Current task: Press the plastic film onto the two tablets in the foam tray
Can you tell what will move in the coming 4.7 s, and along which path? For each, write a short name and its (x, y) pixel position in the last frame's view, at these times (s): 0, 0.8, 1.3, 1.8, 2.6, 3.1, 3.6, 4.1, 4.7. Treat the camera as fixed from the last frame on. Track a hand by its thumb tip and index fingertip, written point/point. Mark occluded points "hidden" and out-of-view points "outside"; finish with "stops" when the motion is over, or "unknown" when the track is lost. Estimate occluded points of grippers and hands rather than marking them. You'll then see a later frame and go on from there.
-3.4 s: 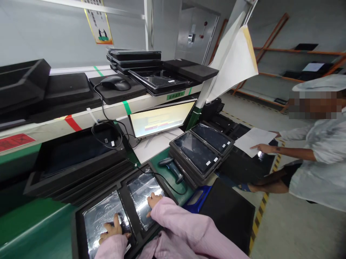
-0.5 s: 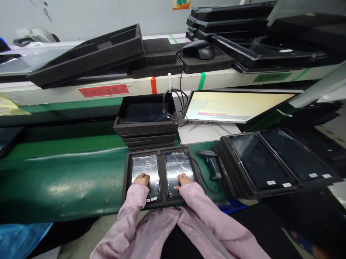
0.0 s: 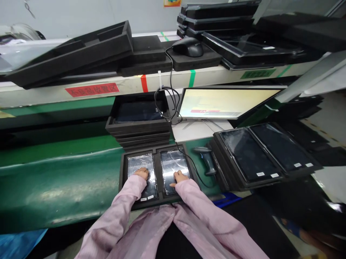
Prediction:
left hand: (145, 177)/(147, 175) (143, 179)/(145, 178) (138, 183)/(139, 181) (134, 174)/(134, 176) (125, 170)/(124, 168) (129, 162)/(127, 157) (147, 157)/(147, 153) (148, 155)/(149, 155) (147, 159)/(149, 158)

